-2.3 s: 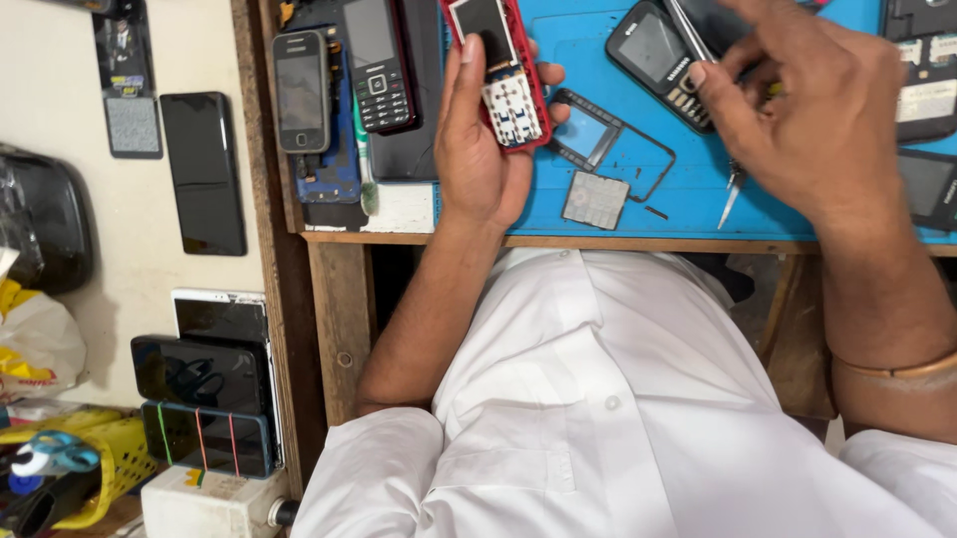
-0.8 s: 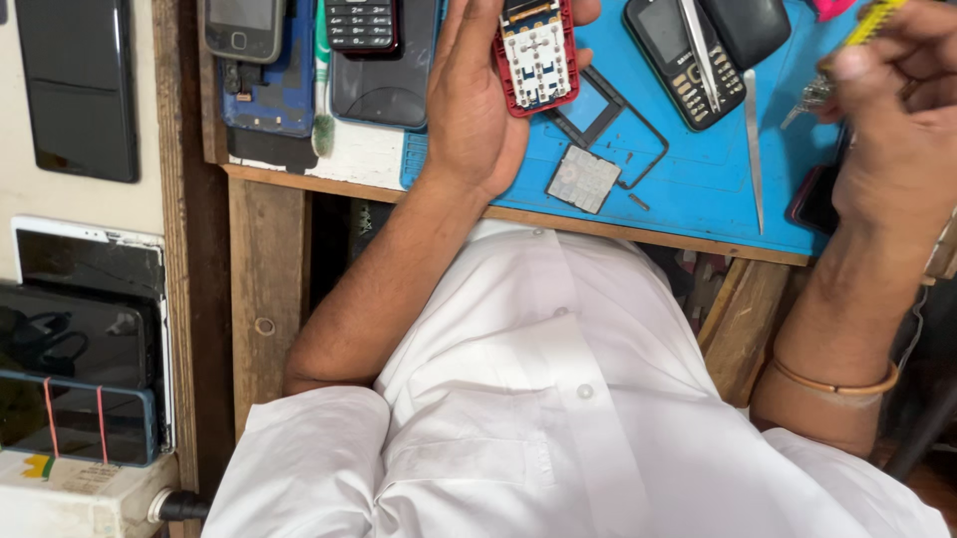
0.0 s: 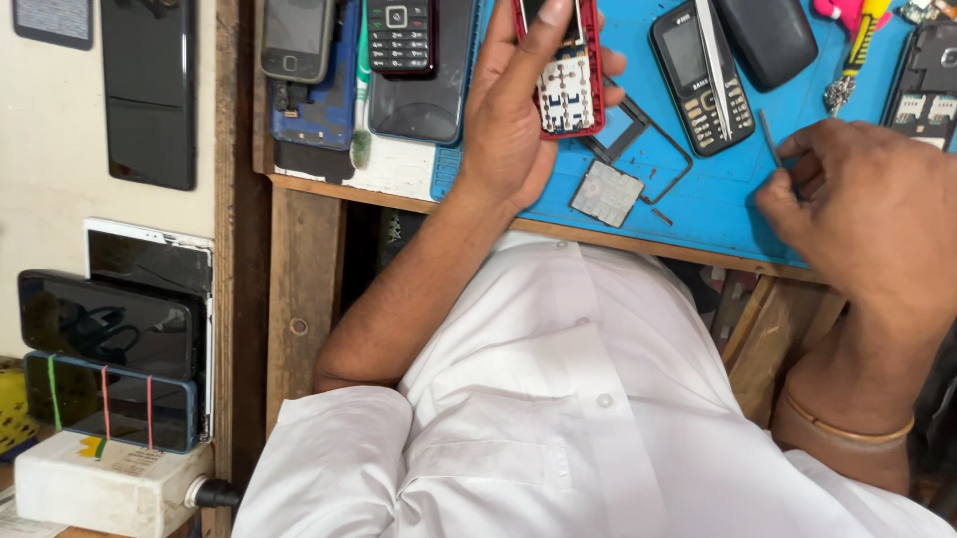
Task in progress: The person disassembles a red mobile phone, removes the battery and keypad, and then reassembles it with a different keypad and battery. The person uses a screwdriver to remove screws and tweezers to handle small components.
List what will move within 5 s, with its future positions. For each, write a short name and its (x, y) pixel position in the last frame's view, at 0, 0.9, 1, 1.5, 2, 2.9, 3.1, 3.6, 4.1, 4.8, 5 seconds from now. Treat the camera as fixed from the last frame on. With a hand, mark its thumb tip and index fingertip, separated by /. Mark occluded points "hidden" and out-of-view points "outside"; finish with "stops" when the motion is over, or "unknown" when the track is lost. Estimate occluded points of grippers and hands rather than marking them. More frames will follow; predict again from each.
red phone housing: (562, 52) (610, 47) (614, 48) (621, 52) (623, 55) (645, 64) (640, 61) (604, 48) (652, 4) outside outside
phone circuit board with screen: (564, 57) (613, 55) (616, 56) (624, 60) (626, 65) (620, 75) (615, 76) (609, 57) (664, 73) (716, 75) (731, 59)
flat metal tweezers: (772, 145) (844, 106) (832, 105) (863, 93) (866, 107) (797, 73) (778, 75) (781, 104) hidden hidden hidden
left hand: (542, 12)/outside (587, 26)/outside (592, 29)/outside (602, 33)/outside (612, 41)/(628, 2) (613, 30)/(638, 7) (602, 26)/outside (556, 4)/outside outside (559, 69)/outside (591, 201)/(642, 141)
right hand: (773, 163)/(794, 150) (812, 115)/(832, 105) (795, 114)/(817, 107) (820, 107)/(839, 98) (841, 116)/(858, 100) (794, 77)/(784, 78) (780, 82)/(772, 79) (786, 104)/(830, 57) (652, 127)/(671, 105) (734, 125)/(742, 74) (749, 109)/(748, 69)

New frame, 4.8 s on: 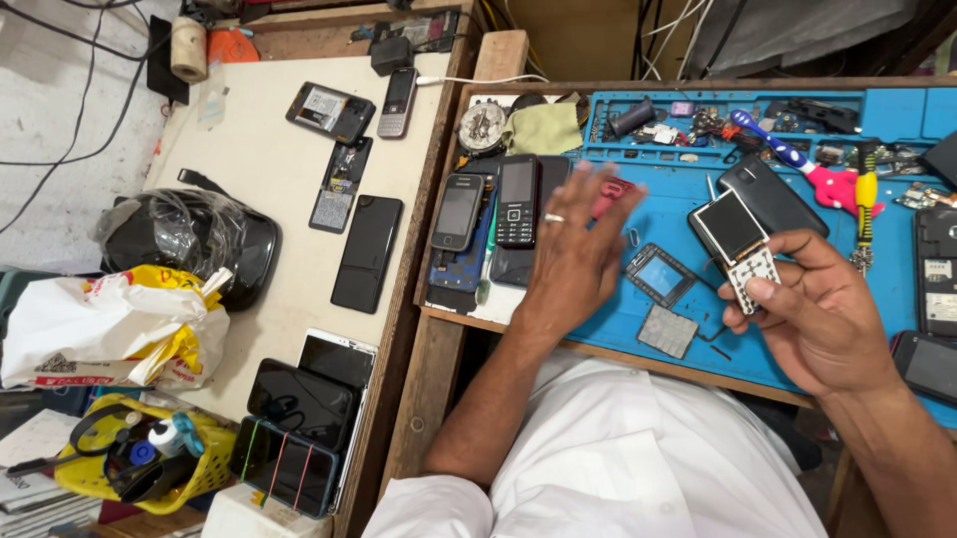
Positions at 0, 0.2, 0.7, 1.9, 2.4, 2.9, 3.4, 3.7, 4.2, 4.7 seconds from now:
phone circuit board with screen: (740, 250) (750, 239) (751, 240) (759, 211) (788, 221) (790, 221) (748, 241) (736, 246) (728, 258) (747, 249)
rubber keypad: (667, 332) (667, 332) (665, 326) (726, 250) (748, 251) (753, 250) (722, 274) (706, 278) (687, 294) (706, 273)
black phone front cover: (673, 288) (673, 288) (673, 288) (673, 288) (680, 289) (667, 255) (659, 252) (679, 253) (687, 257) (706, 230)
left hand: (616, 243)/(642, 187) (647, 333)/(683, 291) (648, 348)/(669, 306) (701, 265)/(690, 233) (643, 324)/(656, 266) (637, 261)/(652, 241) (644, 236)/(645, 221) (653, 228)/(668, 212) (663, 229)/(671, 238) (692, 270)/(697, 238)
right hand: (761, 284)/(763, 249) (770, 273)/(767, 246) (761, 277)/(767, 248) (760, 265)/(760, 259) (778, 257)/(787, 251) (789, 258)/(793, 252) (757, 276)/(757, 270) (740, 280)/(740, 274) (717, 286)/(722, 280) (739, 270)/(730, 267)

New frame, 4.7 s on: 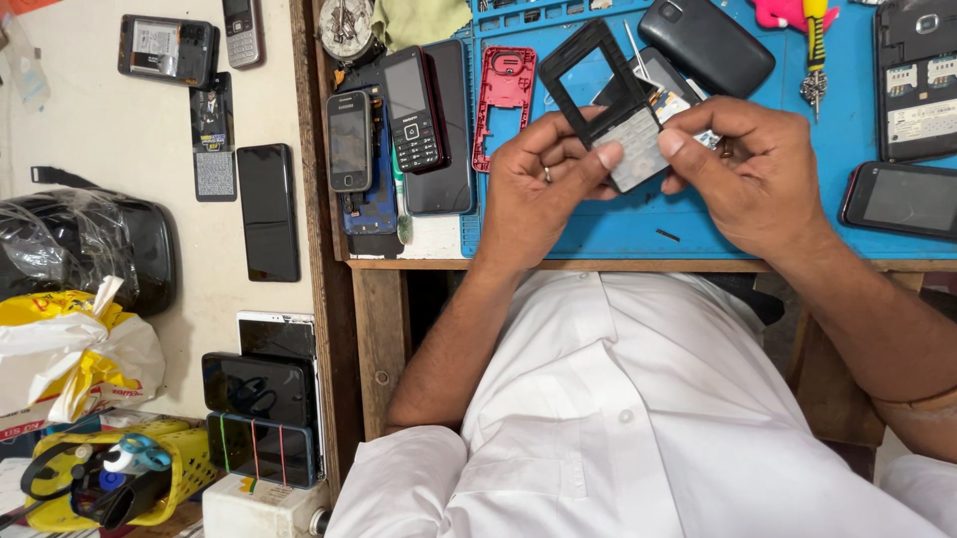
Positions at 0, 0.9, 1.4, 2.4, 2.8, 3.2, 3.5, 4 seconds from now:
phone circuit board with screen: (673, 108) (655, 102) (659, 105) (665, 121) (671, 145) (673, 140) (672, 147) (673, 103)
rubber keypad: (634, 149) (615, 172) (620, 180) (613, 144) (618, 141) (622, 148) (620, 160) (627, 145)
black phone front cover: (606, 102) (588, 214) (592, 222) (596, 104) (593, 104) (605, 114) (593, 125) (604, 113)
left hand: (612, 153)/(613, 110) (613, 196)/(602, 189) (616, 200)/(596, 197) (608, 174)/(598, 102) (603, 187)/(588, 88) (599, 188)/(599, 114) (590, 168)/(605, 142) (579, 158)/(611, 164)
right hand: (667, 138)/(659, 135) (647, 182)/(656, 143) (655, 180)/(662, 145) (660, 159)/(652, 152) (642, 171)/(641, 162) (649, 159)/(640, 156) (649, 167)/(645, 153) (671, 129)/(657, 117)

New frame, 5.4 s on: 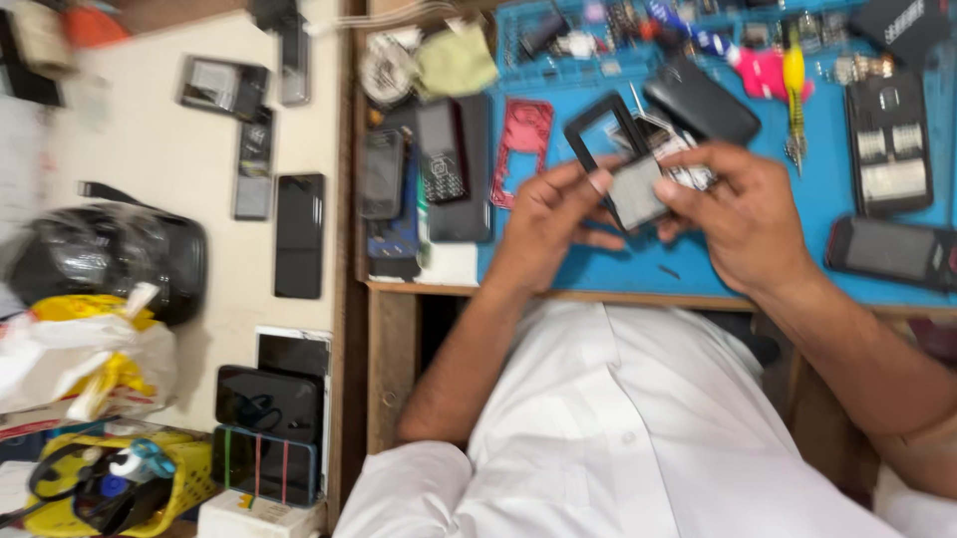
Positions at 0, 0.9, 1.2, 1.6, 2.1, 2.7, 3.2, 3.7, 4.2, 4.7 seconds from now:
phone circuit board with screen: (683, 164) (686, 166) (685, 152) (682, 149) (680, 156) (684, 156) (682, 153) (692, 175) (686, 191) (677, 184)
rubber keypad: (639, 193) (645, 198) (642, 181) (643, 179) (637, 186) (642, 184) (637, 164) (640, 178) (639, 170) (638, 162)
black phone front cover: (621, 161) (630, 162) (626, 145) (628, 140) (622, 148) (626, 147) (615, 132) (614, 145) stops
left hand: (601, 179)/(623, 160) (629, 206)/(631, 183) (628, 209)/(628, 174) (634, 212)/(631, 172) (624, 201)/(630, 173) (630, 206)/(631, 174) (616, 203)/(615, 188) (619, 204)/(618, 195) (616, 192)/(612, 187) (624, 189)/(613, 180)
right hand: (669, 189)/(663, 166) (668, 185)/(661, 164) (672, 186)/(670, 157) (671, 195)/(670, 160) (670, 197)/(668, 165) (673, 190)/(673, 164) (686, 175)/(672, 169) (671, 190)/(665, 179) (657, 199)/(652, 196) (648, 198)/(639, 189)

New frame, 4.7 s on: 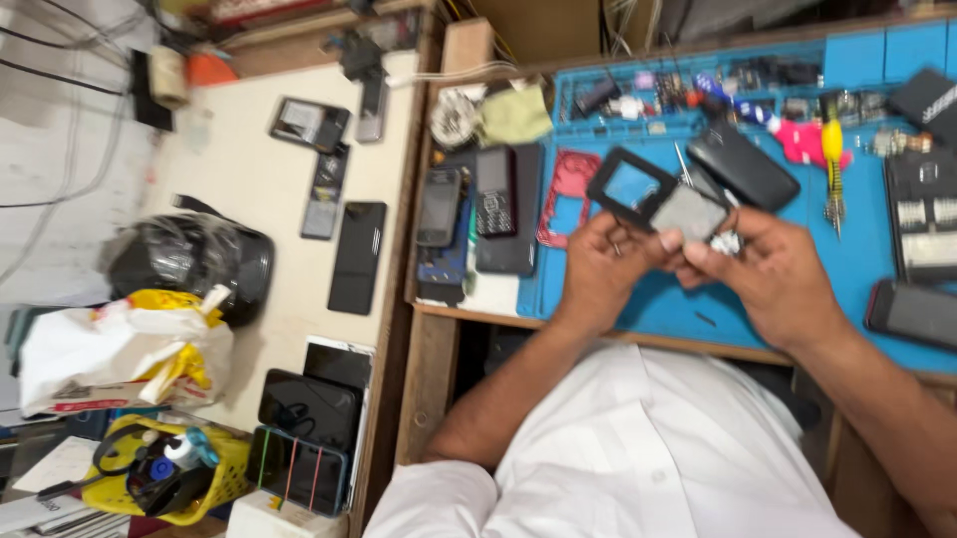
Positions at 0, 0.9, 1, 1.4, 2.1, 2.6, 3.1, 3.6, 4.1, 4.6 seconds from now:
phone circuit board with screen: (725, 239) (735, 236) (734, 216) (738, 234) (728, 246) (727, 254) (734, 244) (736, 221) (763, 230) (742, 225)
rubber keypad: (688, 215) (686, 223) (685, 220) (678, 225) (674, 243) (672, 248) (681, 243) (685, 268) (699, 256) (689, 251)
black phone front cover: (658, 199) (663, 192) (663, 187) (667, 192) (671, 210) (674, 218) (679, 214) (671, 300) (657, 274) (634, 236)
left hand: (673, 239)/(662, 230) (654, 234)/(657, 218) (654, 234)/(658, 217) (659, 232)/(664, 205) (665, 239)/(669, 224) (667, 244)/(664, 231) (683, 268)/(674, 230) (683, 288)/(674, 275) (683, 318)/(681, 214) (671, 261)/(676, 220)
right hand: (696, 249)/(687, 241) (715, 253)/(707, 234) (721, 246)/(714, 228) (710, 248)/(712, 241) (702, 262)/(707, 261) (697, 267)/(701, 264) (710, 255)/(708, 255) (707, 273)/(721, 255) (730, 280)/(735, 265) (720, 262)/(724, 244)

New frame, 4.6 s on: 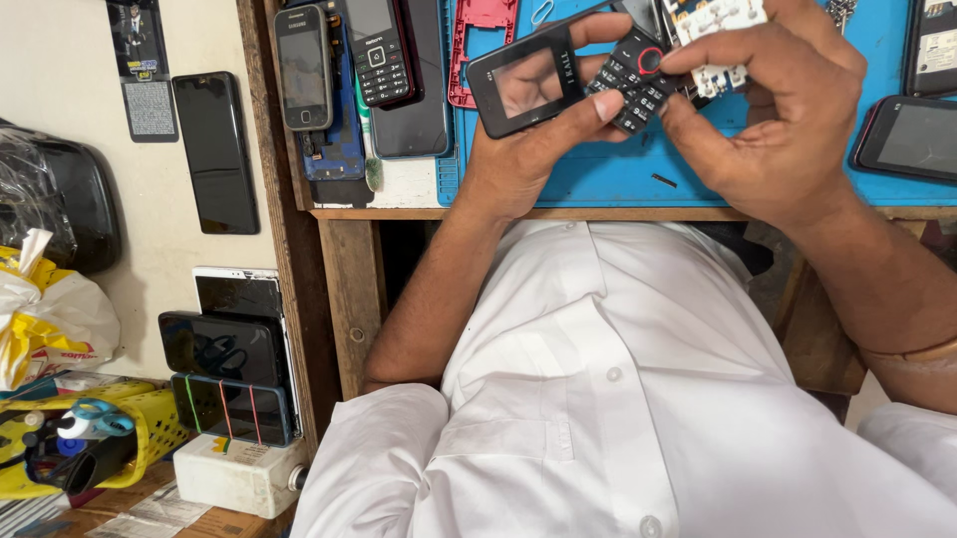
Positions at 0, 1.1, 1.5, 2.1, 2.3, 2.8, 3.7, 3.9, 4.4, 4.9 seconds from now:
phone circuit board with screen: (710, 27) (653, 65) (679, 37) (686, 68) (690, 69) (703, 52) (753, 26) (779, 30) (716, 42) (707, 46)
rubber keypad: (636, 82) (608, 128) (628, 79) (619, 82) (617, 82) (625, 77) (666, 56) (676, 95) (642, 86) (646, 107)
black phone front cover: (558, 72) (568, 72) (550, 79) (565, 67) (565, 70) (572, 70) (580, 72) (584, 87) stops
left hand: (611, 103)/(615, 35) (602, 121)/(588, 53) (510, 47)/(542, 35) (505, 42)/outside (510, 39)/outside (571, 68)/(568, 26) (561, 62)/(577, 47) (571, 73)/(589, 59) (589, 85)/(593, 73) (588, 76)/(599, 64)
right hand: (677, 93)/(683, 63) (634, 133)/(637, 77) (663, 84)/(682, 64) (664, 93)/(672, 75) (669, 92)/(671, 76) (682, 71)/(688, 64) (719, 45)/(718, 16) (714, 49)/(736, 26) (703, 70)/(690, 33) (691, 68)/(682, 64)

